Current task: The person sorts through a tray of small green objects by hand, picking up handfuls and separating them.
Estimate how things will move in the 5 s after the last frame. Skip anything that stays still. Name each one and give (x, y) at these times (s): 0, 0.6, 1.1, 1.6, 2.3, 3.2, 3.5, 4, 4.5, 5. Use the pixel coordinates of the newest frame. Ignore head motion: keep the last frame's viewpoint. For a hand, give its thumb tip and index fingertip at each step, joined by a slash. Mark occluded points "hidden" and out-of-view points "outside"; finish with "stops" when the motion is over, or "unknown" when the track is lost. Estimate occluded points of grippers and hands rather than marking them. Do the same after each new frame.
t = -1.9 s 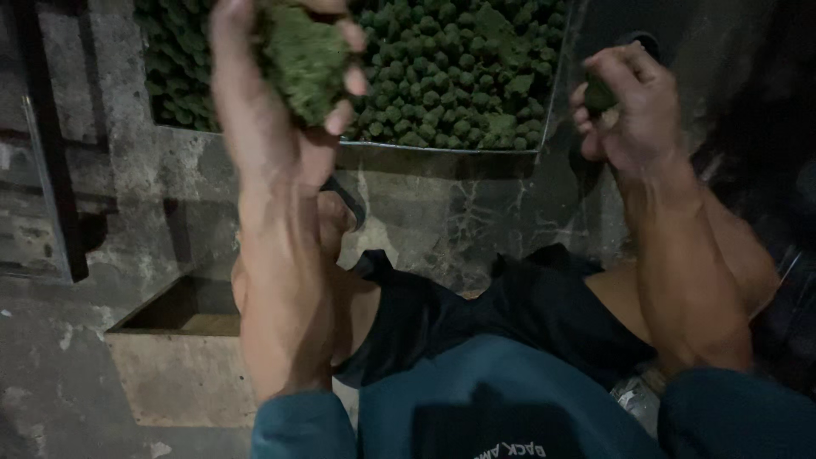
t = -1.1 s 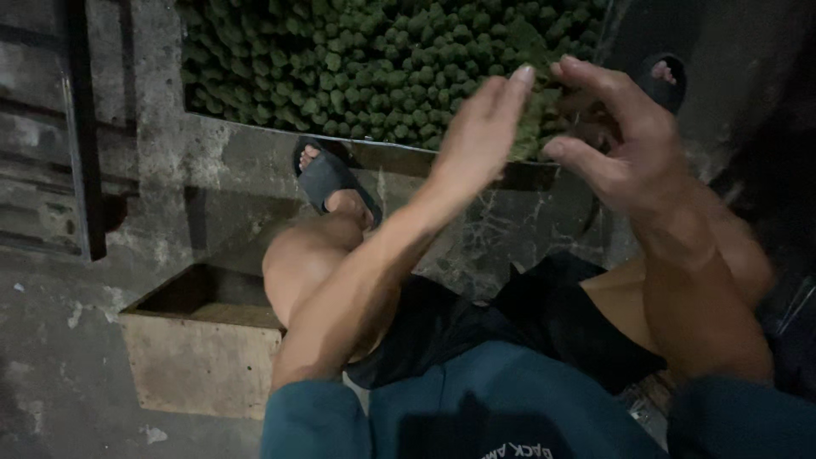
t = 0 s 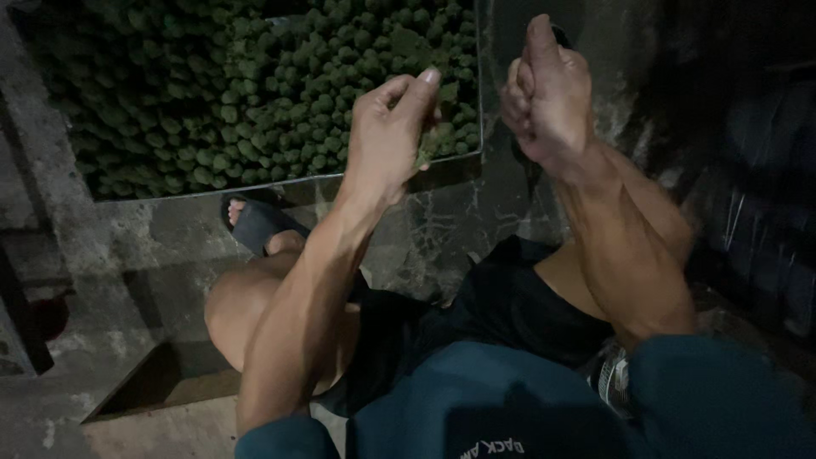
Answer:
crumbly green dough lump: (425, 143) (407, 146) (383, 139) (327, 136) (310, 142) (433, 130) (452, 133) (434, 128) (413, 123) (358, 135)
small green dough ball: hidden hidden (533, 62) (518, 62) (513, 102) hidden hidden hidden hidden hidden
small green dough ball: hidden hidden hidden hidden hidden hidden (479, 111) (491, 102) (504, 93) (516, 84)
left hand: (426, 76)/(435, 115) (404, 87)/(412, 119) (379, 79)/(390, 108) (310, 73)/(328, 101) (290, 81)/(311, 107) (417, 81)/(437, 98) (450, 79)/(458, 107) (448, 68)/(445, 117) (407, 63)/(425, 104) (343, 68)/(364, 112)
right hand: (545, 31)/(537, 91) (533, 41)/(527, 97) (556, 22)/(518, 45) (533, 31)/(518, 33) (511, 68)/(500, 93) (439, 149)/(428, 98) (474, 126)/(468, 95) (514, 56)/(504, 101) (533, 47)/(523, 91) (540, 30)/(514, 66)

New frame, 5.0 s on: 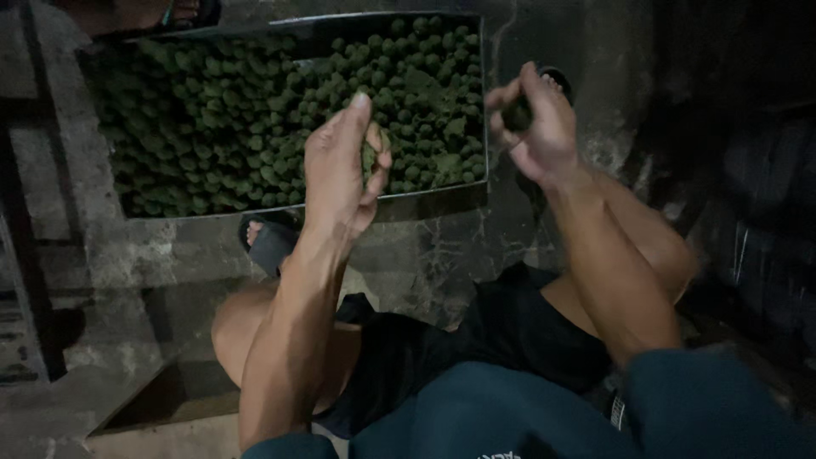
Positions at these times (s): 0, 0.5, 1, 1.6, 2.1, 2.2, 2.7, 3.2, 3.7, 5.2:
crumbly green dough lump: (369, 161) (339, 172) (347, 174) (402, 189) (472, 152) (472, 147) hidden hidden hidden hidden
small green dough ball: (516, 115) (520, 101) (497, 123) hidden hidden hidden hidden hidden hidden hidden
small green dough ball: hidden hidden hidden hidden hidden hidden (533, 127) (545, 102) (499, 128) hidden
left hand: (356, 101)/(375, 140) (325, 124)/(346, 157) (334, 126)/(354, 159) (386, 161)/(403, 167) (469, 138)/(475, 131) (477, 137)/(480, 132) (400, 105)/(408, 140) (349, 122)/(371, 161) (354, 130)/(374, 166) (301, 202)/(316, 211)
right hand: (537, 67)/(514, 99) (533, 72)/(511, 83) (508, 102)/(495, 111) (452, 133)/(446, 116) (475, 157)/(475, 126) (482, 154)/(485, 125) (552, 74)/(544, 121) (565, 74)/(538, 79) (508, 110)/(497, 115) (447, 175)/(448, 137)

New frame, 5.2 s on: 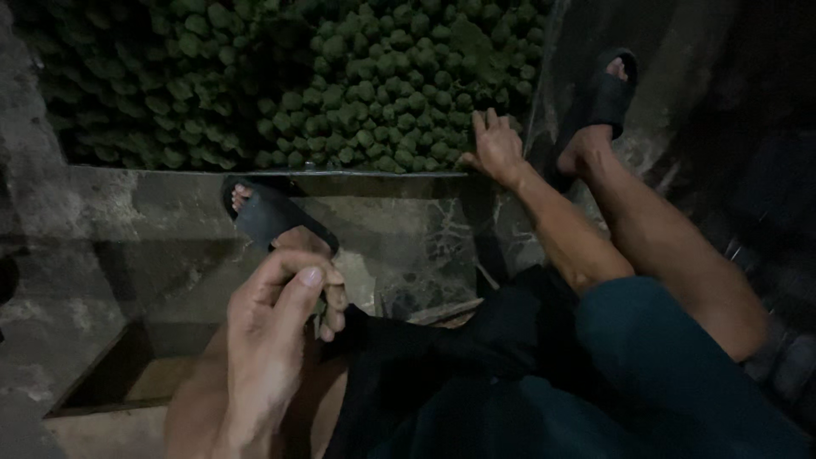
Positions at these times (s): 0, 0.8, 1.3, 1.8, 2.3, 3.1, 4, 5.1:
large green dough lump: hidden hidden (499, 108) (489, 118) (574, 117) (581, 118) (501, 75) (354, 193)
left hand: (313, 266)/(333, 277) (298, 275)/(316, 284) (310, 266)/(328, 274) (322, 257)/(340, 267) (445, 126)/(458, 125) (622, 152)/(620, 108) (473, 73)/(469, 34) (262, 145)/(345, 139)
right hand: (469, 157)/(479, 112) (473, 145)/(471, 118) (510, 112)/(517, 87) (482, 125)/(507, 94) (588, 129)/(596, 83) (624, 100)/(601, 54) (537, 96)/(539, 36) (465, 145)/(459, 124)

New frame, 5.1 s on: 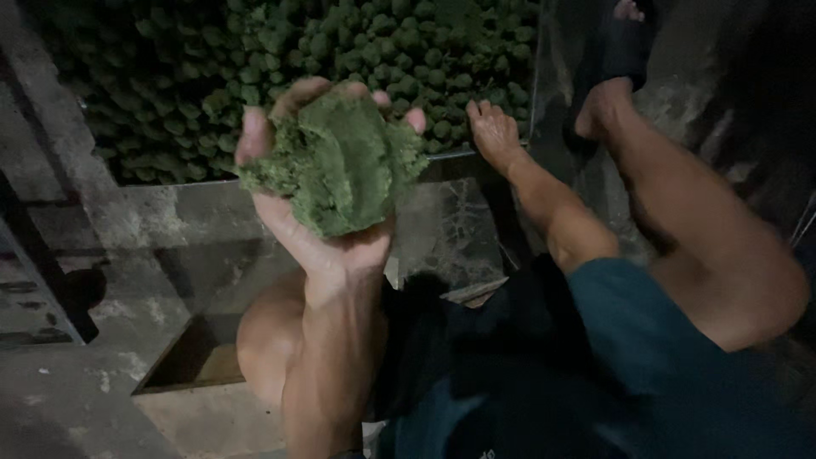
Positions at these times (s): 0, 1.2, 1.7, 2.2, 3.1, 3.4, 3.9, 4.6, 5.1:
large green dough lump: (337, 159) (450, 168) (407, 110) (454, 99) (359, 143) (364, 148) (383, 164) (399, 182) (430, 173)
small green dough ball: hidden hidden hidden hidden hidden hidden (612, 91) (625, 140) (520, 116)
left hand: (252, 126)/(320, 111) (404, 148)/(394, 117) (356, 72)/(335, 13) (469, 113)/(420, 45) (284, 113)/(333, 58) (286, 131)/(336, 68) (294, 156)/(381, 99) (334, 172)/(393, 122) (390, 160)/(413, 118)
right hand: (483, 123)/(474, 103) (462, 168)/(444, 122) (421, 127)/(392, 77) (514, 46)/(445, 48) (391, 174)/(377, 105) (397, 152)/(395, 89) (664, 43)/(589, 45) (628, 96)/(605, 93) (599, 66)/(572, 113)

